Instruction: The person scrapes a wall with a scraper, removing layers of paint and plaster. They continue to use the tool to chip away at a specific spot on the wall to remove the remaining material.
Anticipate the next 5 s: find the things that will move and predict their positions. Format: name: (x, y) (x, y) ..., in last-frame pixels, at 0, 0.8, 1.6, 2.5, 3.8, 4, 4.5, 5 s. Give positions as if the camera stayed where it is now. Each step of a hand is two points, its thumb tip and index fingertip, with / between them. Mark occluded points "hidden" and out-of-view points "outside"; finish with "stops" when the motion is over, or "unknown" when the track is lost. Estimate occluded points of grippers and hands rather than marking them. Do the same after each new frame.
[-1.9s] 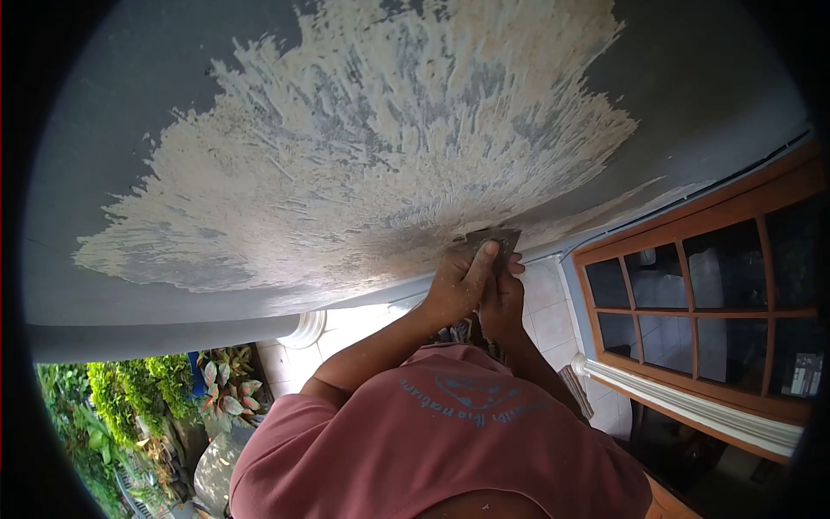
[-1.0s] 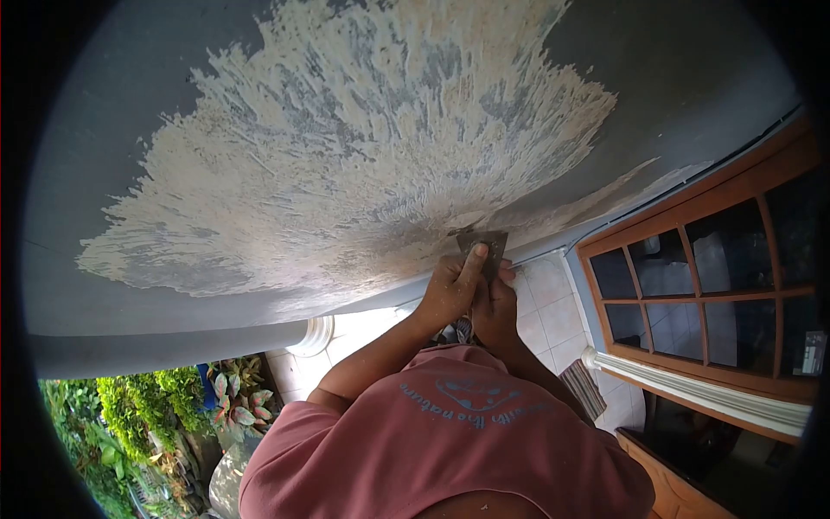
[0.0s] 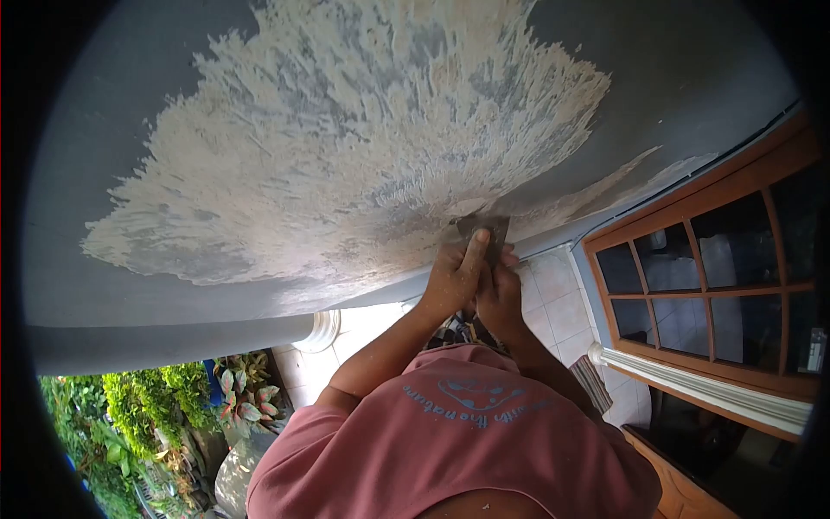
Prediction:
metal paint scraper: (484, 236) (486, 233) (477, 240) (474, 240) (484, 231) (482, 237) (505, 222) (488, 236)
left hand: (484, 231)/(506, 247) (487, 227)/(509, 250) (480, 234)/(504, 260) (475, 232)/(499, 277) (494, 218)/(513, 241) (488, 226)/(508, 251) (514, 214)/(528, 242) (500, 229)/(512, 255)
right hand: (478, 267)/(467, 266) (481, 263)/(470, 268) (474, 271)/(466, 278) (472, 274)/(465, 282) (481, 259)/(471, 262) (479, 263)/(470, 265) (494, 248)/(480, 253) (483, 265)/(473, 272)

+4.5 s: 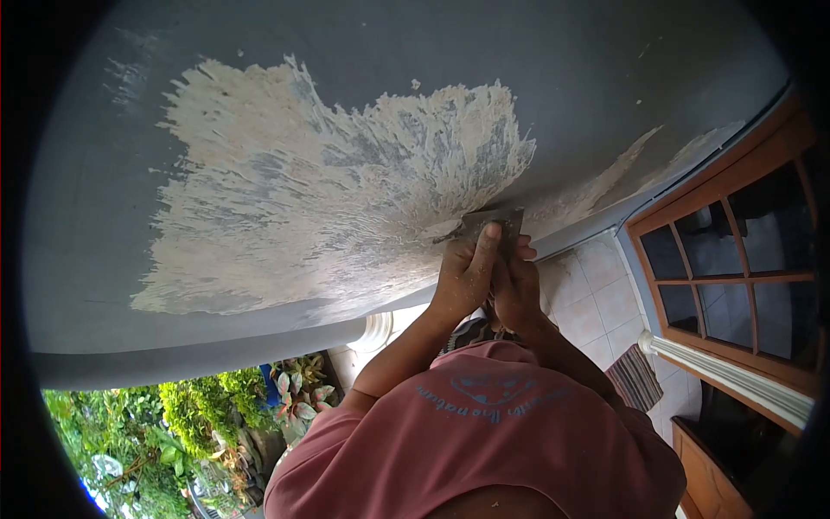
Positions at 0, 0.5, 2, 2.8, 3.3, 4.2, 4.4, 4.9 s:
metal paint scraper: (494, 234) (484, 247) (493, 239) (485, 244) stops
left hand: (492, 229)/(520, 252) (487, 243)/(510, 263) (490, 236)/(513, 271) (485, 239)/(510, 264) stops
right hand: (488, 260)/(478, 264) (483, 274)/(477, 281) (487, 265)/(479, 277) (483, 270)/(476, 284) (479, 270)/(470, 280) (479, 274)/(469, 284) (482, 269)/(471, 278) (479, 274)/(472, 286)

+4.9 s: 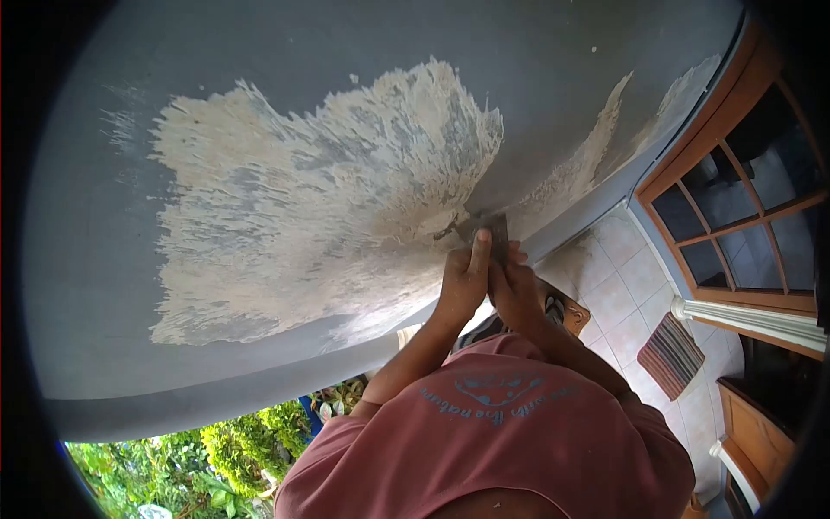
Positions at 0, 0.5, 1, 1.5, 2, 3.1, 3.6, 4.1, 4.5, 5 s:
metal paint scraper: (486, 236) (487, 236) (491, 229) (491, 237) (492, 235) (488, 229) (491, 235) (494, 230) (495, 234) (499, 222)
right hand: (488, 264)/(484, 278) (489, 262)/(483, 275) (490, 258)/(482, 269) (492, 262)/(485, 275) (492, 264)/(487, 274) (491, 252)/(483, 271) (495, 256)/(487, 271) stops

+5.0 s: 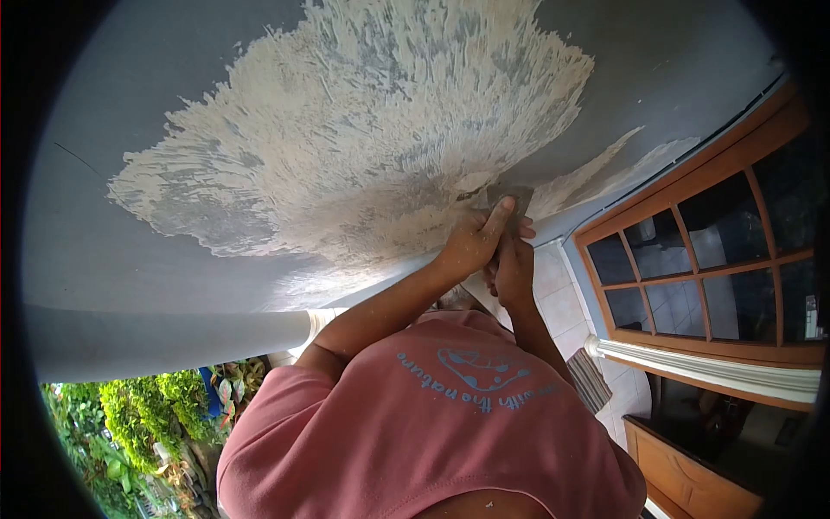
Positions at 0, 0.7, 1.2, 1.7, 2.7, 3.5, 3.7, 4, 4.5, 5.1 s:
metal paint scraper: (508, 205) (504, 211) (497, 211) (500, 210) (495, 216) (496, 210) (490, 216) (491, 217) (494, 207) (486, 215)
left hand: (508, 201)/(521, 229) (504, 203)/(523, 230) (499, 204)/(517, 226) (498, 203)/(517, 228) (493, 208)/(513, 231) (492, 206)/(509, 231) (489, 207)/(509, 236) (489, 209)/(509, 237) (488, 202)/(511, 230) (484, 208)/(506, 235)

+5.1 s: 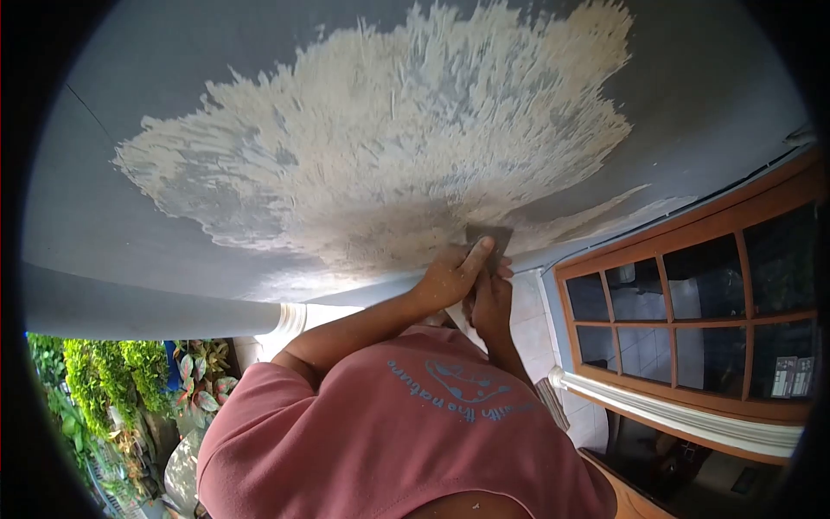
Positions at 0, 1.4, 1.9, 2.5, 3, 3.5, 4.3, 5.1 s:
left hand: (489, 238)/(502, 266) (487, 235)/(501, 266) (487, 239)/(499, 269) (483, 244)/(494, 276) (500, 240)/(507, 270) (501, 240)/(504, 265) (510, 238)/(512, 266) (511, 237)/(513, 263)

